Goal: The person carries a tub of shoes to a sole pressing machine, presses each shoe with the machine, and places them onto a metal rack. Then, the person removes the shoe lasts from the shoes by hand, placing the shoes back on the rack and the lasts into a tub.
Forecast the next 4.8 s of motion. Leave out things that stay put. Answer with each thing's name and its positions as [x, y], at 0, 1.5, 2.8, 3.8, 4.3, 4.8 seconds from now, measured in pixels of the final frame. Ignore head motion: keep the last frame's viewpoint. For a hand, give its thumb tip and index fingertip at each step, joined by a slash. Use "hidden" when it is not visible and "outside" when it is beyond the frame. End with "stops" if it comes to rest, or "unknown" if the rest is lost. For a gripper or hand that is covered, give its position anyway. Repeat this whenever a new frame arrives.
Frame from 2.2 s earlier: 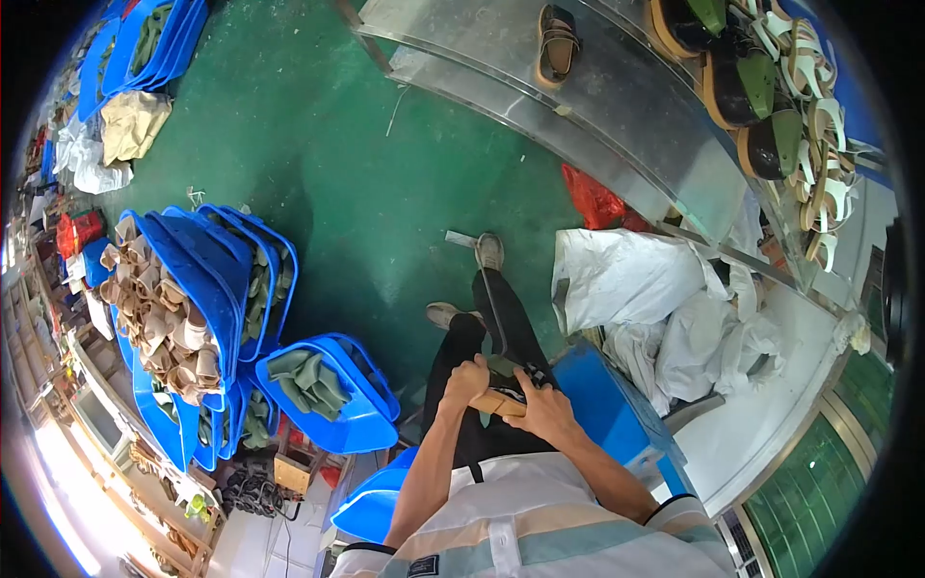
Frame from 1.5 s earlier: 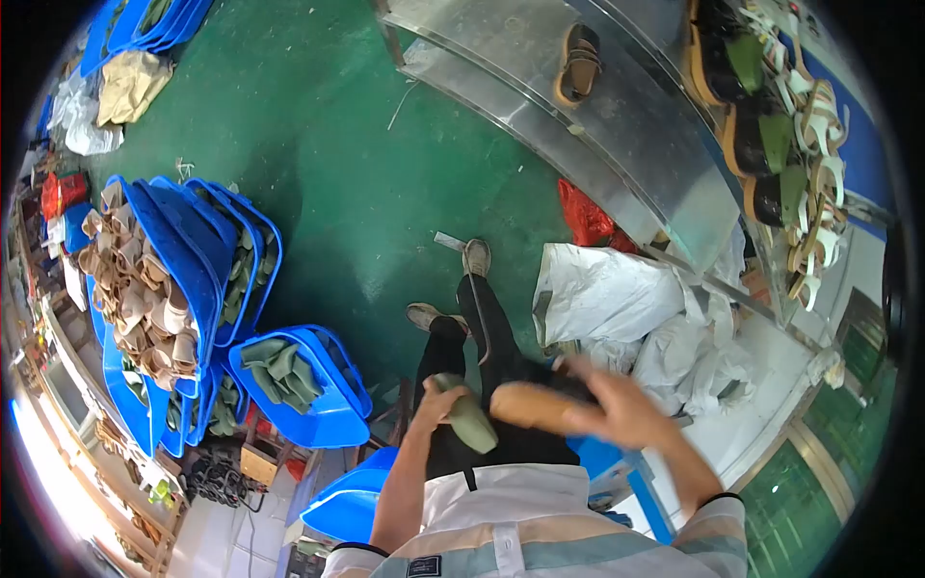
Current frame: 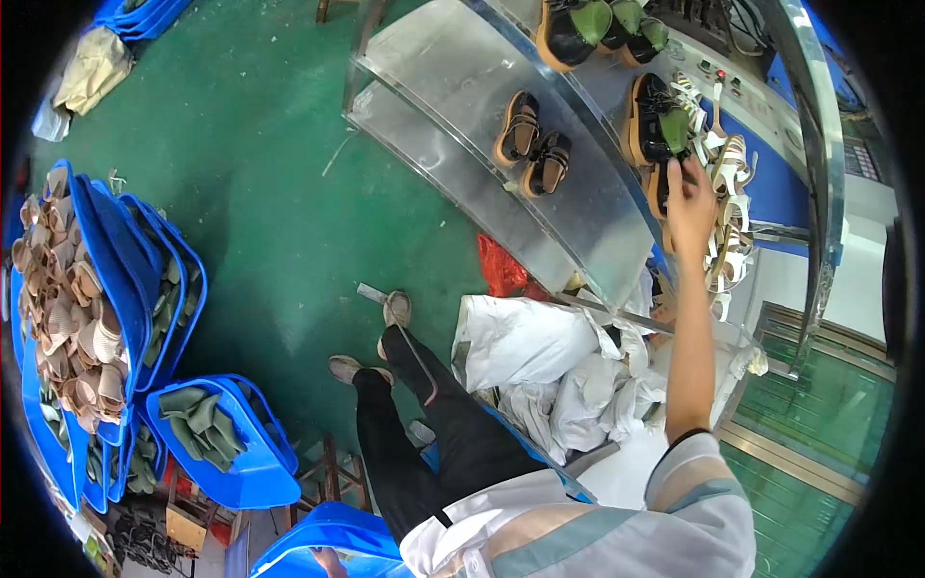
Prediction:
black sandal with tan sole: [646, 120] [490, 455] [438, 440] [550, 190] [544, 150] [544, 150]
green shoe last: [675, 129] [461, 433] [438, 416] [377, 443] [330, 569] hidden
left hand: [287, 540]/[278, 539] [486, 472]/[462, 468] [412, 409]/[403, 411] [338, 443]/[336, 446] [277, 544]/[265, 546] [265, 522]/[254, 528]
right hand: [672, 164]/[684, 159] [486, 458]/[472, 458] [452, 462]/[461, 417] [576, 202]/[569, 188] [560, 216]/[562, 196] [685, 229]/[692, 229]

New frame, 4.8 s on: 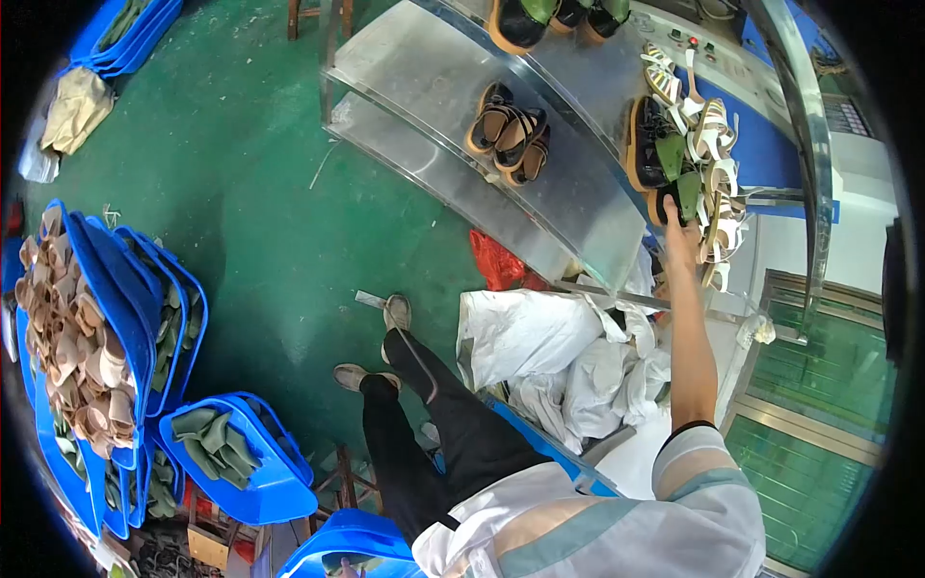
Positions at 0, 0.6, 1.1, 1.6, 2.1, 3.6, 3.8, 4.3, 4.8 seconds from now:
black sandal with tan sole: [666, 204] [599, 396] [482, 450] [465, 505] [443, 446] [449, 474] [514, 406] [559, 186] [559, 186]
green shoe last: [689, 192] [649, 377] [515, 421] [472, 425] [445, 426] [435, 424] [417, 439] [341, 459] outside
left hand: [280, 534]/[270, 541] [541, 461]/[549, 401] [403, 444]/[471, 398] [501, 489]/[482, 478] [409, 408]/[423, 414] [435, 416]/[402, 410] [403, 421]/[392, 427] [317, 459]/[313, 465] outside
right hand: [669, 200]/[678, 199] [664, 415]/[668, 366] [517, 479]/[510, 438] [508, 498]/[499, 470] [476, 464]/[479, 433] [490, 497]/[504, 472] [553, 422]/[555, 390] [581, 195]/[573, 173] [567, 241]/[567, 226]

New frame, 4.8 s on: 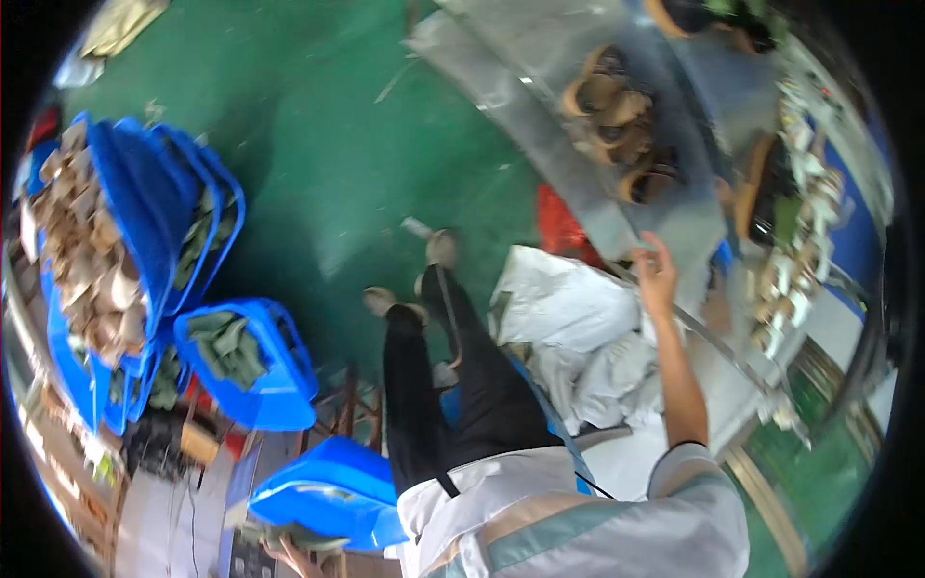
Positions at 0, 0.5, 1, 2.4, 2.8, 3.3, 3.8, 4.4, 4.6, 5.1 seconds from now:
black sandal with tan sole: [760, 192] [762, 187] [684, 314] [451, 397] [451, 392] [450, 394] [451, 414] [620, 294] [654, 186] [646, 163]
green shoe last: [301, 538] [341, 494] hidden hidden hidden hidden hidden hidden hidden hidden
green shoe last: [786, 220] [788, 206] [724, 353] [452, 378] [456, 374] [464, 376] [464, 389] [401, 412] [335, 420] [319, 533]
left hand: [285, 520]/[279, 515] [330, 504]/[318, 504] [340, 505]/[311, 496] [431, 363]/[444, 365] [433, 356]/[440, 357] [450, 352]/[437, 354] [442, 369]/[425, 377] [392, 388]/[369, 386] [314, 406]/[304, 402] [311, 522]/[290, 524]
right hand: [646, 250]/[651, 234] [763, 220]/[776, 214] [714, 384]/[707, 354] [460, 429]/[478, 386] [458, 420]/[494, 372] [465, 428]/[491, 381] [462, 447]/[493, 401] [639, 306]/[644, 281] [676, 207]/[672, 180] [615, 253]/[615, 234]

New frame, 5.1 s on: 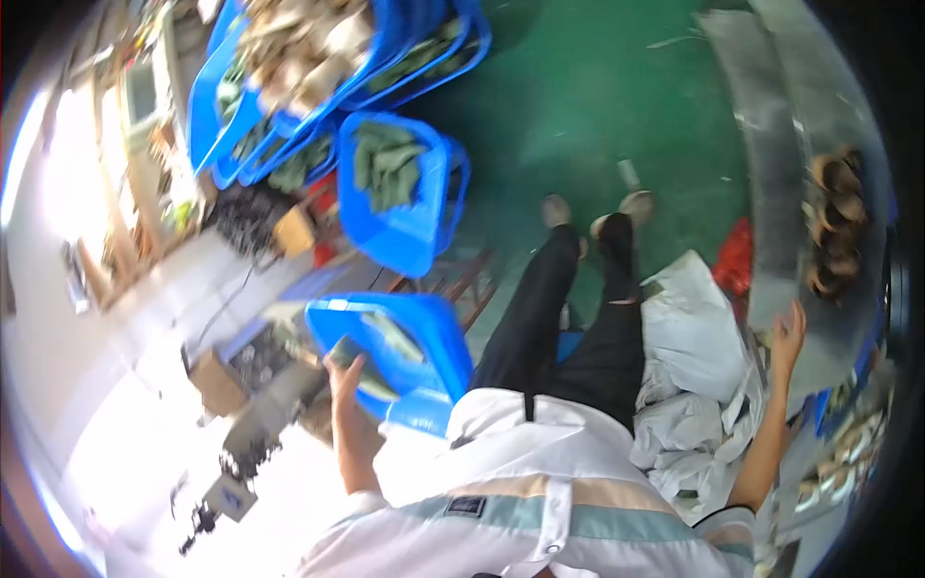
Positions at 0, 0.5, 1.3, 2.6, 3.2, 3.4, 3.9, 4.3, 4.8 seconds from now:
black sandal with tan sole: hidden hidden [850, 273] [575, 357] [613, 323] [608, 319] [597, 333] [601, 337] [714, 358]
green shoe last: [361, 371] [390, 339] hidden hidden hidden hidden hidden hidden hidden
green shoe last: hidden hidden [888, 319] [584, 331] [622, 295] [624, 296] [616, 311] [622, 313] [574, 333]
left hand: [363, 357]/[339, 347] [387, 346]/[360, 342] [704, 373]/[763, 333] [560, 307]/[578, 317] [609, 277]/[617, 283] [620, 273]/[615, 282] [594, 282]/[586, 285] [599, 284]/[586, 289] [586, 294]/[572, 298]
right hand: [782, 315]/[791, 300] [748, 348]/[756, 333] [878, 351]/[881, 324] [581, 397]/[617, 337] [607, 361]/[648, 322] [609, 360]/[649, 321] [599, 374]/[641, 334] [600, 376]/[643, 336] [710, 401]/[745, 363]

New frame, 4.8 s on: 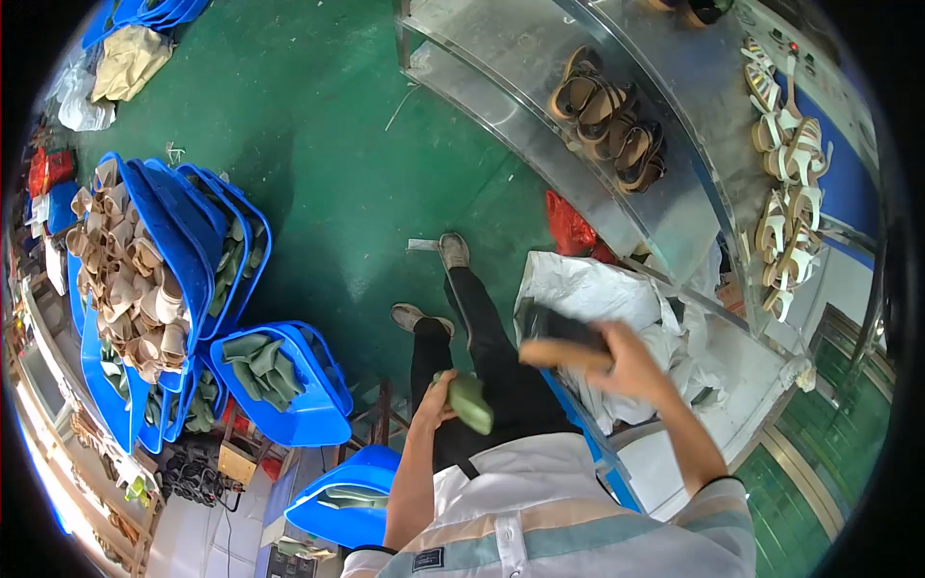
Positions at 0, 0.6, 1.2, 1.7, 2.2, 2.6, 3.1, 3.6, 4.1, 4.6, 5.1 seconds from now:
black sandal with tan sole: [564, 340] [556, 62] [547, 59] stops
black sandal with tan sole: outside outside outside outside [574, 351] [486, 381] [489, 466] [512, 432] [483, 377] [484, 368] [477, 388]
green shoe last: [467, 402] [379, 472] [392, 508] hidden hidden hidden hidden hidden hidden hidden hidden
green shoe last: outside outside outside outside [586, 316] hidden hidden hidden [478, 358] [481, 347] [476, 366]
left hand: [451, 370]/[450, 378] [349, 463]/[361, 454] [382, 507]/[364, 507] [311, 518]/[295, 521] [519, 416]/[525, 312] [410, 418]/[435, 356] [500, 443]/[496, 446] [432, 386]/[472, 393] [450, 344]/[463, 351] [457, 333]/[468, 340] [452, 362]/[446, 363]
right hand: [584, 371]/[590, 320] [556, 98]/[545, 74] [559, 189]/[556, 169] outside [622, 349]/[617, 304] [493, 442]/[497, 381] [523, 476]/[517, 434] [531, 460]/[541, 418] [500, 399]/[511, 353] [500, 393]/[510, 345] [494, 408]/[508, 363]

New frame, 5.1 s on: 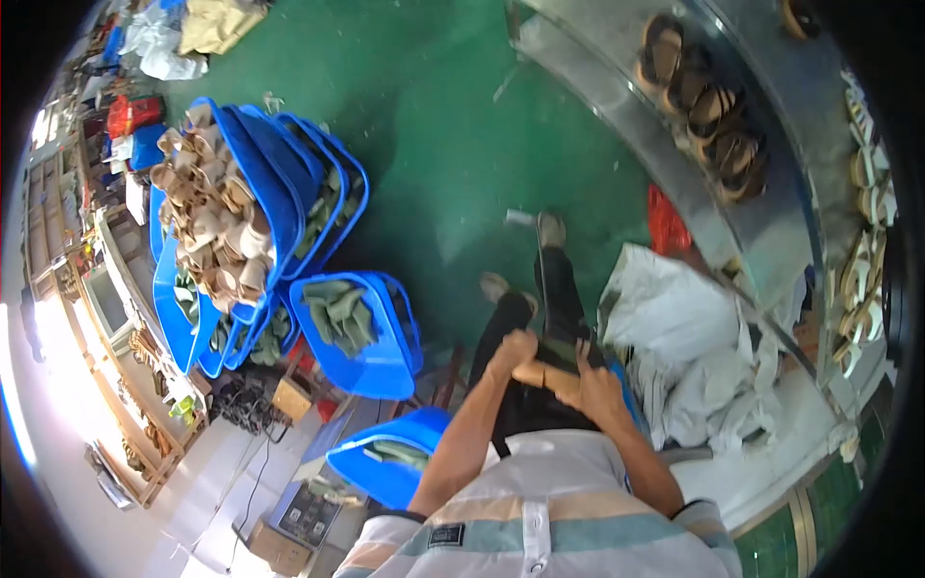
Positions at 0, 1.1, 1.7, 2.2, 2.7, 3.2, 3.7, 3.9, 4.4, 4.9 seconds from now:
black sandal with tan sole: [549, 373] [580, 400] [613, 5] stops
black sandal with tan sole: outside outside outside outside outside outside [540, 342] [547, 372] [544, 396] [563, 385]
green shoe last: [554, 351] [540, 354] [451, 404] [400, 464] hidden hidden hidden hidden hidden hidden
green shoe last: hidden hidden hidden hidden hidden outside [609, 185] [567, 275] [496, 397] [518, 384]
left hand: [531, 343]/[525, 342] [547, 348]/[531, 334] [443, 376]/[429, 371] [396, 466]/[386, 465] [394, 458]/[375, 459] [365, 370]/[334, 350] [552, 387]/[504, 325] [437, 353]/[483, 330] [516, 356]/[548, 360] [545, 353]/[556, 358]
right hand: [561, 396]/[585, 355] [606, 437]/[628, 382] [647, 16]/outside [614, 187]/[604, 170] unknown

